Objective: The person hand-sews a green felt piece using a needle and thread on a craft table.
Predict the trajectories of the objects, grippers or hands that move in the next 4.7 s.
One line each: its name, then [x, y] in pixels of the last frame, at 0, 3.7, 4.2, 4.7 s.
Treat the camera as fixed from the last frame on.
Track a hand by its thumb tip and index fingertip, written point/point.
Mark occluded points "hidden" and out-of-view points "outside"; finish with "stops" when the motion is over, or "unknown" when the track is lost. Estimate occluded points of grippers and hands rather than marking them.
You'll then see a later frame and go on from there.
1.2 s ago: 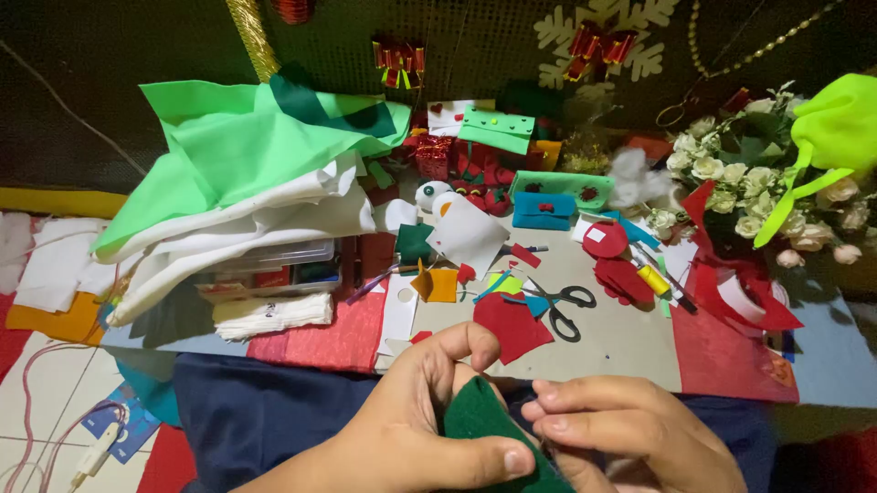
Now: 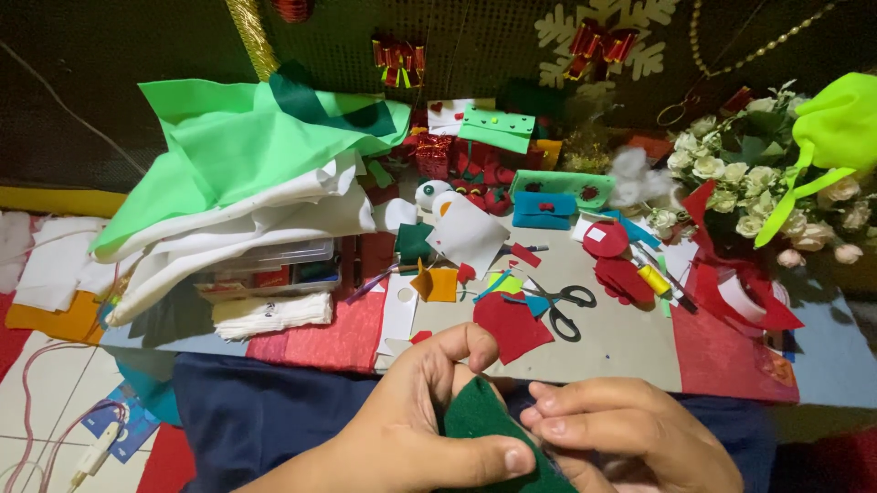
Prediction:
dark green felt piece: [493, 438] hidden [500, 467] [549, 444]

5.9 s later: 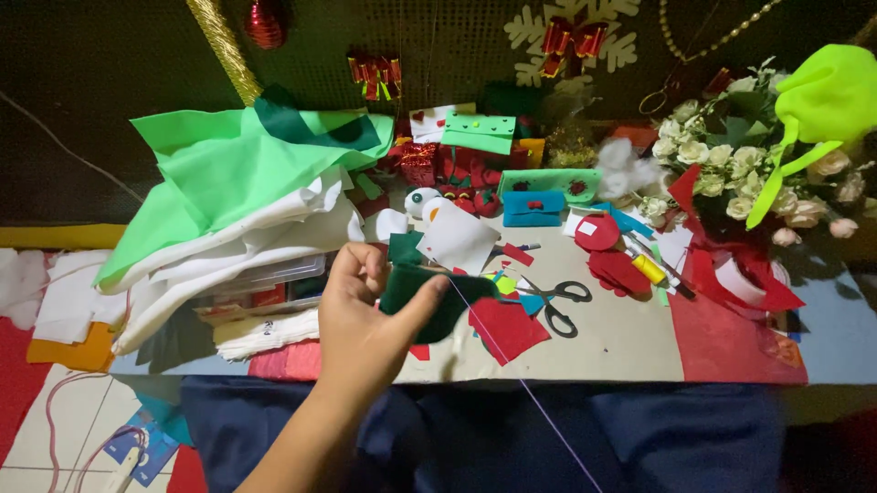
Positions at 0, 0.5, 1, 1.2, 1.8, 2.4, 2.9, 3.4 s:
dark green felt piece: [432, 301] [421, 272] [485, 313] [500, 349] [491, 375] [456, 328] [457, 333] [469, 362]
sewing needle with purple thread: hidden hidden hidden [554, 460] [516, 443] hidden hidden hidden
left hand: [434, 287]/[381, 280] [428, 266]/[391, 265] [474, 323]/[398, 314] [487, 372]/[403, 369] [437, 427]/[425, 432] [454, 346]/[384, 380] [450, 359]/[380, 384] [459, 368]/[380, 390]

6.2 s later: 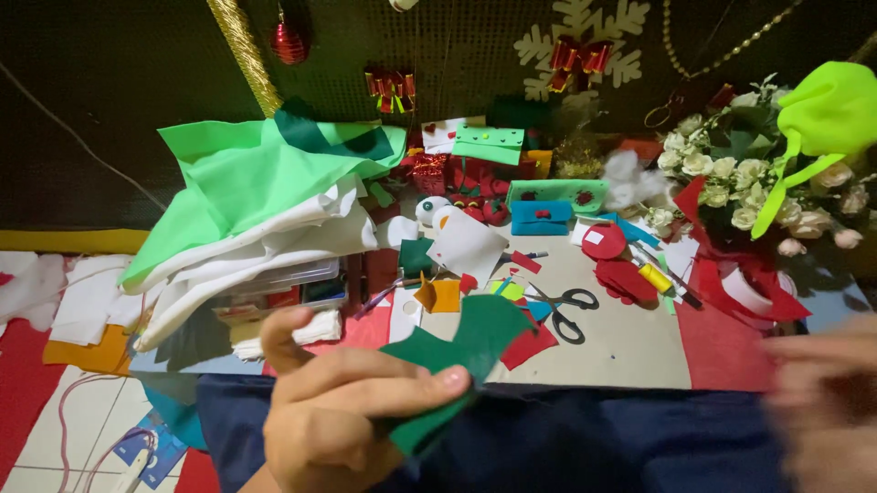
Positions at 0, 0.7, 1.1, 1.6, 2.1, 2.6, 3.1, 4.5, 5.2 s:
dark green felt piece: [455, 363] [484, 410] [484, 412] [494, 417] [491, 427] [493, 427] [492, 426] [488, 409] [464, 376]
left hand: [438, 398]/[447, 394] [454, 420]/[418, 428] [485, 409]/[401, 410] [479, 417]/[384, 411] [428, 426]/[446, 456] [441, 422]/[484, 448] [426, 423]/[385, 426] [478, 416]/[387, 416] [426, 403]/[391, 443]

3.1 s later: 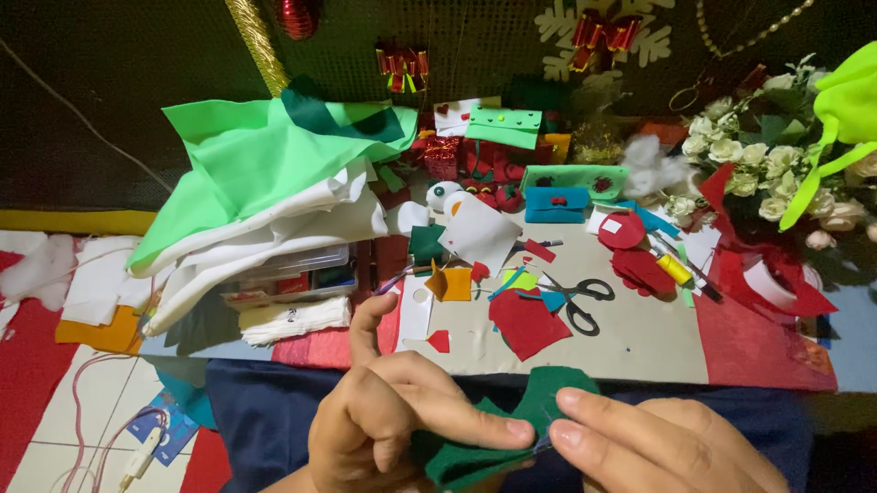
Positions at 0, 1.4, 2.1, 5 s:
dark green felt piece: [510, 426] [505, 407] [480, 373] [436, 351]
left hand: [442, 420]/[399, 422] [494, 414]/[402, 412] [441, 399]/[405, 440] [399, 451]/[431, 462]
right hand: [579, 472]/[569, 432] [610, 467]/[620, 417] [700, 478]/[665, 424] unknown

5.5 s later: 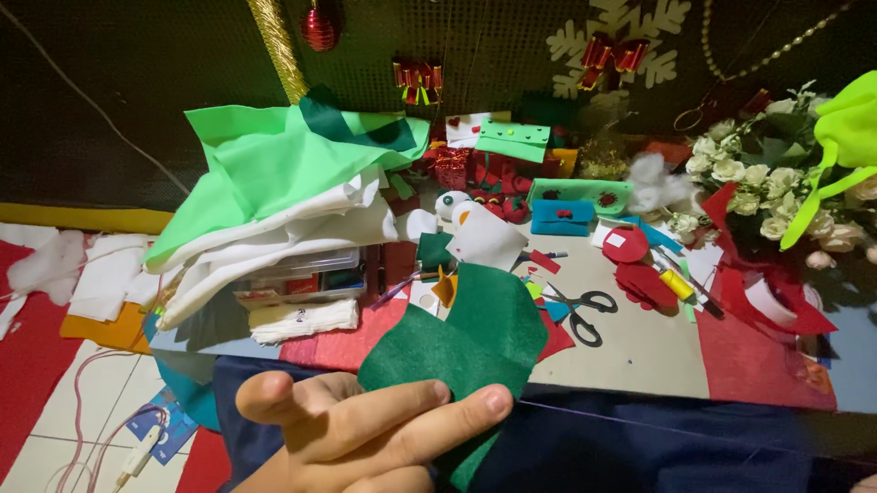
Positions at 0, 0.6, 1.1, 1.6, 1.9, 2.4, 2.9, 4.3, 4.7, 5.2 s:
dark green felt piece: [462, 359] [494, 376] [546, 444] [523, 437] [513, 442] [510, 447] [512, 450] [522, 445] [522, 442] [527, 450]
sewing needle with purple thread: hidden hidden [620, 375] [639, 373] [615, 412] [578, 473] [576, 478] [580, 469] [580, 465] [548, 468]
left hand: [429, 433]/[484, 411] [507, 379]/[430, 361] [528, 438]/[463, 376] [540, 451]/[534, 439] [541, 482]/[549, 465] [535, 486]/[533, 477] [533, 487]/[532, 479] [538, 464]/[520, 463] [539, 458]/[524, 456] [537, 453]/[531, 434]

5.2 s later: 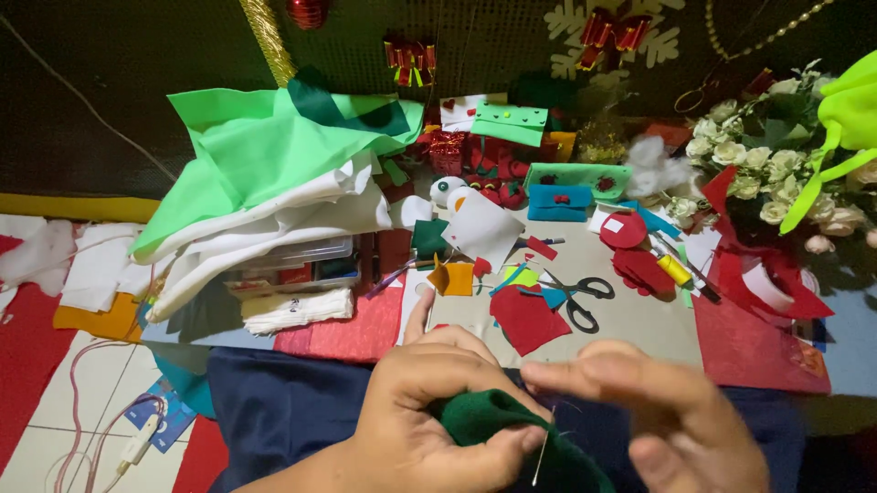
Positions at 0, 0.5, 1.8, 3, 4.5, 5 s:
dark green felt piece: [518, 441] [507, 443] [474, 383] [487, 396] [496, 406] [496, 423]
sewing needle with purple thread: [540, 459] [537, 461] [518, 408] hidden hidden [520, 415]
left hand: [529, 443]/[522, 424] [511, 454]/[524, 428] [509, 398]/[499, 383] [518, 409]/[512, 390] [526, 415]/[500, 404] [496, 406]/[461, 398]
right hand: [634, 454]/[584, 379] [562, 446]/[519, 409] [525, 449]/[555, 419] [545, 474]/[560, 472] [583, 480]/[664, 451] outside/[624, 492]

